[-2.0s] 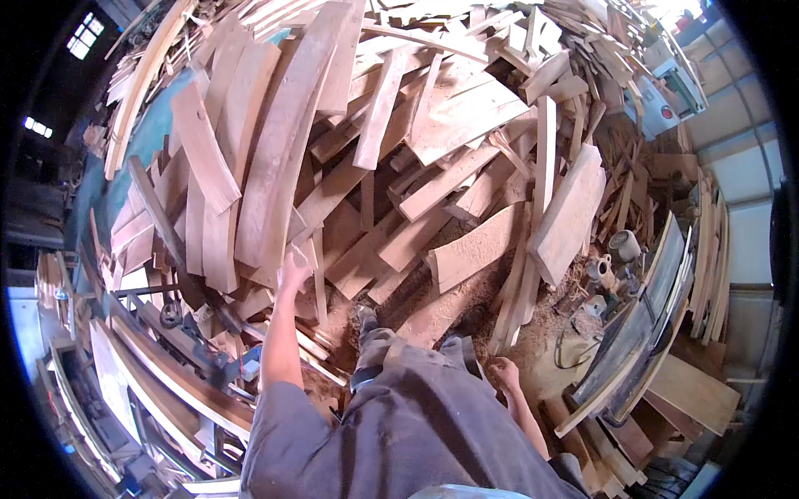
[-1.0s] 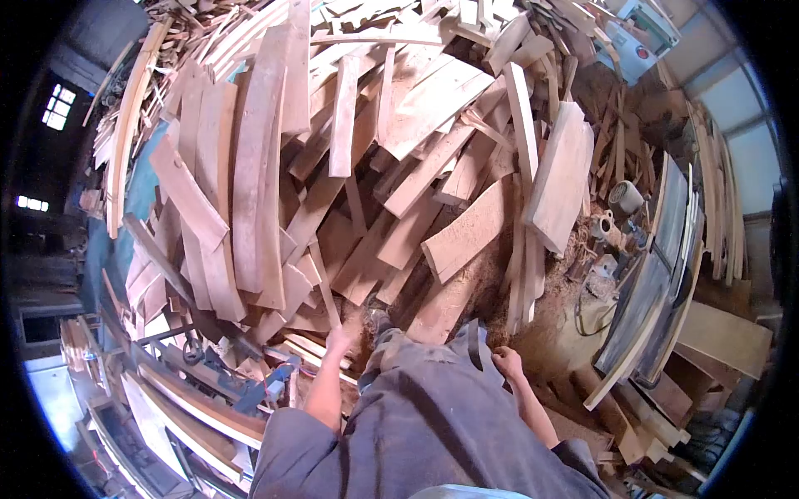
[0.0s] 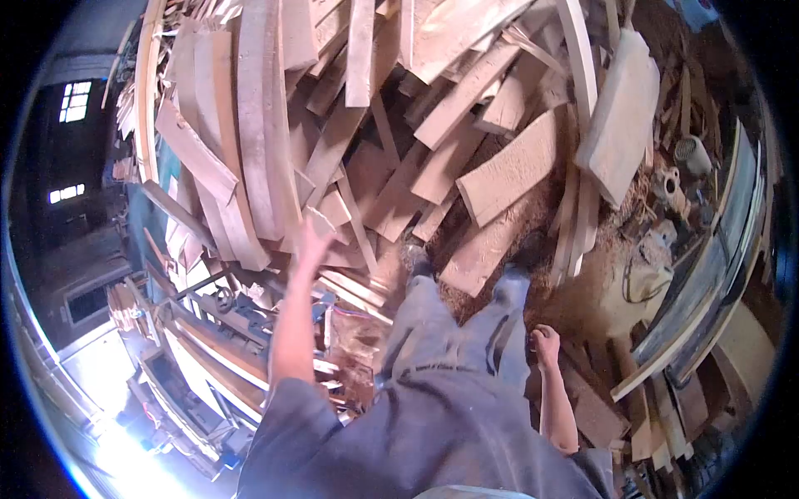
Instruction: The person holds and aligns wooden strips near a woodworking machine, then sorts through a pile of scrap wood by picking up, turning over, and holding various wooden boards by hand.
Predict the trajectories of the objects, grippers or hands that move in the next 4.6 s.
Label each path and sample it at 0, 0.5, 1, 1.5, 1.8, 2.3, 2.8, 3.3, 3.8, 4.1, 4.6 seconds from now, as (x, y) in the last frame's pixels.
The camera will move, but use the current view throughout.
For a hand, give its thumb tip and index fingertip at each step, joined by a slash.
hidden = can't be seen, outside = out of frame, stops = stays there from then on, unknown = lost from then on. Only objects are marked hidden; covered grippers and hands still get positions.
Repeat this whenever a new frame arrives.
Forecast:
narrow pale wooden beam: (361, 45) (361, 45) (361, 45) (361, 45) (425, 53) (461, 118) (507, 188) (559, 236) (516, 304) (472, 353) (451, 368)
short pale wooden board: hidden hidden (343, 72) (370, 59) (422, 66) (422, 66) (422, 66) (422, 66) hidden hidden hidden
left hand: (331, 234)/(311, 216) (229, 149)/(202, 148) (232, 160)/(205, 148) (232, 161)/(205, 148) (233, 160)/(204, 148) (418, 168)/(427, 166) (499, 135)/(496, 139) (550, 237)/(545, 219) (459, 302)/(471, 285) (435, 342)/(449, 320) (434, 362)/(450, 357)
right hand: (535, 331)/(536, 326) (332, 142)/(331, 148) (291, 84)/(280, 89) (333, 107)/(331, 112) (433, 119)/(433, 130) (510, 297)/(517, 297) (553, 379)/(576, 363) (698, 339)/(713, 313) (611, 378)/(618, 348) (481, 449)/(466, 447) (456, 446)/(427, 446)

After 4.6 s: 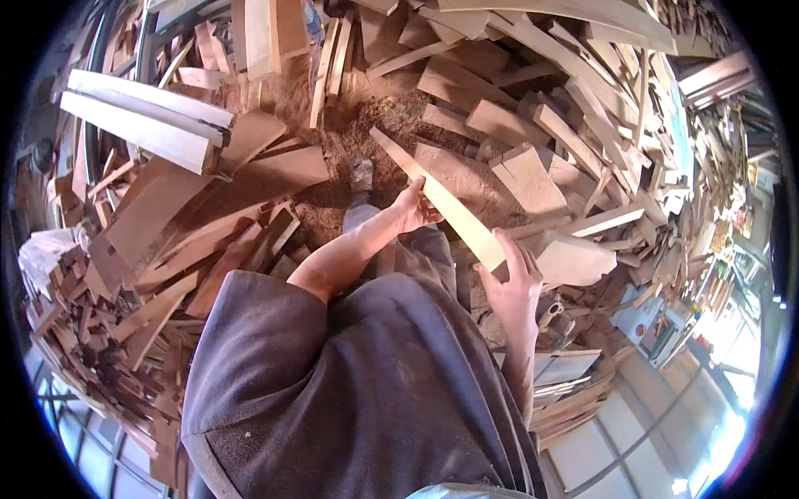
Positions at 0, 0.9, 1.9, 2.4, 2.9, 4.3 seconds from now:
narrow pale wooden beam: (442, 200) (428, 239) (324, 305) (311, 280) (274, 175) (348, 79)
left hand: (423, 178)/(441, 192) (422, 223)/(415, 201) (326, 280)/(317, 269) (319, 256)/(309, 243) (310, 180)/(298, 169) (436, 178)/(429, 151)
right hand: (485, 265)/(500, 233) (486, 272)/(485, 241) (500, 257)/(499, 250) (493, 256)/(491, 250) (487, 264)/(486, 256) (445, 300)/(444, 298)

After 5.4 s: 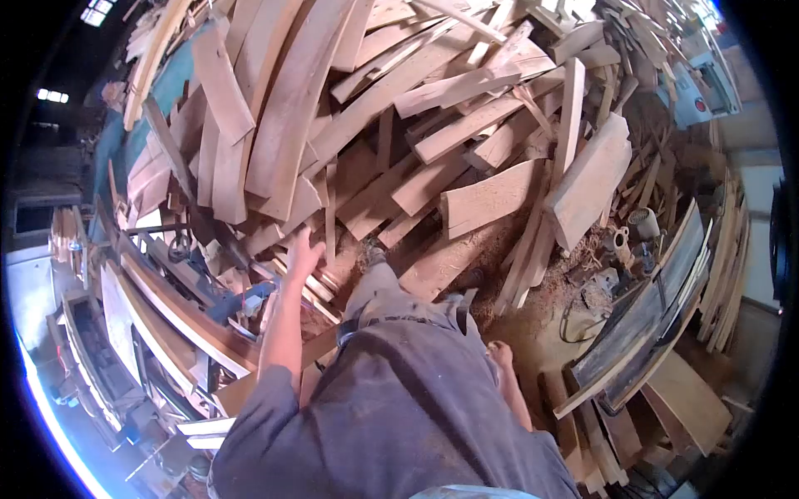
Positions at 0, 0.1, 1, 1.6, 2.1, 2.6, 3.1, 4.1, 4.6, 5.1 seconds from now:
left hand: (322, 245)/(306, 227) (309, 228)/(296, 214) (340, 256)/(332, 253) (335, 259)/(328, 259) (336, 272)/(333, 268) (341, 266)/(336, 265) (343, 264)/(335, 262) (332, 276)/(323, 268) (308, 165)/(287, 149) (255, 89)/(224, 82)
right hand: (487, 347)/(485, 347) (466, 351)/(468, 347) (469, 332)/(470, 324) (465, 333)/(468, 329) (467, 330)/(470, 323) (464, 328)/(468, 322) (465, 331)/(467, 326) (477, 328)/(477, 323) (504, 318)/(503, 315) (385, 147)/(383, 154)

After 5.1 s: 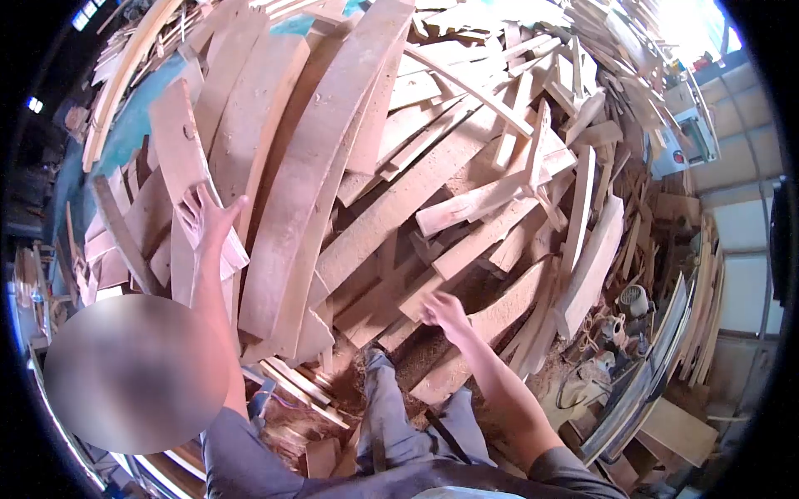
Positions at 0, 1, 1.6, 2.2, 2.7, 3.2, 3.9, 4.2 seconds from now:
wide reddish plank with rough edge: (375, 110) (424, 136) (516, 335) (526, 382) (536, 388) (522, 416) (417, 379) (507, 444)
left hand: (243, 203)/(196, 184) (242, 200)/(195, 180) (466, 298)/(476, 291) (509, 365)/(510, 354) (525, 386)/(526, 361) (389, 408)/(441, 336) (318, 427)/(362, 362) (281, 407)/(318, 327)
right hand: (425, 297)/(423, 304) (451, 216)/(452, 215) (547, 434)/(559, 426) (559, 463)/(586, 449) (578, 475)/(589, 454) (608, 460)/(625, 447) (612, 431)/(607, 408) (622, 489)/(638, 458)

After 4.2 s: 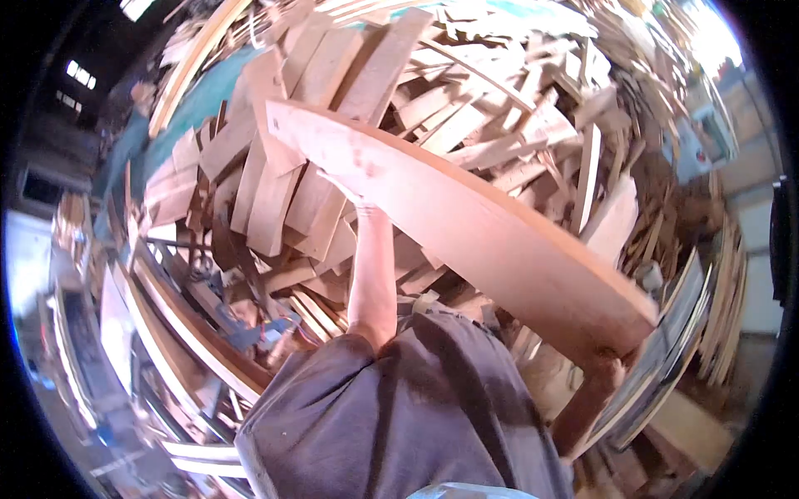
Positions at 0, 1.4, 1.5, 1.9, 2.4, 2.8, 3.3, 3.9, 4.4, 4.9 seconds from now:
wide reddish plank with rough edge: (456, 218) (440, 248) (453, 267) (507, 380) (504, 480) (514, 470) (527, 476) stops
left hand: (312, 170)/(347, 132) (409, 200)/(418, 205) (428, 219)/(435, 222) (492, 296)/(493, 302) (518, 421)/(501, 427) (477, 359)/(472, 353) (439, 343)/(434, 336) (437, 338)/(432, 332) (386, 292)/(378, 279) (333, 227)/(316, 207)
right hand: (610, 357)/(625, 325) (536, 372)/(535, 359) (528, 397)/(527, 388) (539, 465)/(540, 455) outside (522, 489)/(519, 498) outside (452, 455)/(450, 456) (475, 429)/(476, 426) (490, 377)/(494, 371)

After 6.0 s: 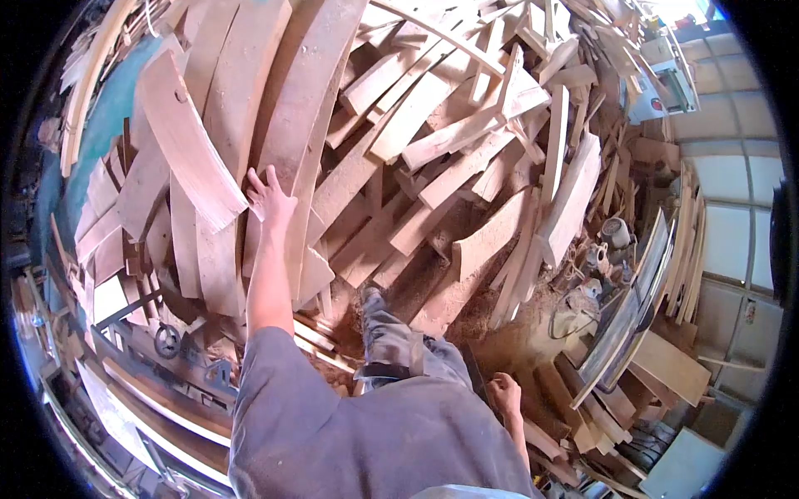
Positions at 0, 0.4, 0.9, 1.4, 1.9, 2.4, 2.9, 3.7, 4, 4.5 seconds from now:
long thick reddish-brown plank: (297, 112) (320, 148) (421, 193) (439, 237) (420, 207) (425, 217) (425, 239) (425, 229) (428, 238) (445, 268)
left hand: (292, 197)/(268, 168) (343, 206)/(320, 171) (460, 269)/(468, 240) (441, 295)/(490, 272) (408, 237)/(419, 225) (422, 225)/(418, 209) (429, 233)/(422, 218) (415, 243)/(430, 233) (387, 234)/(423, 226) (388, 242)/(430, 221)
right hand: (493, 382)/(497, 375) (494, 379)/(497, 372) (547, 357)/(516, 345) (523, 381)/(509, 367) (506, 371)/(495, 358) (510, 376)/(497, 359) (505, 373)/(492, 363) (498, 382)/(511, 361) (506, 386)/(528, 374) (529, 404)/(535, 407)

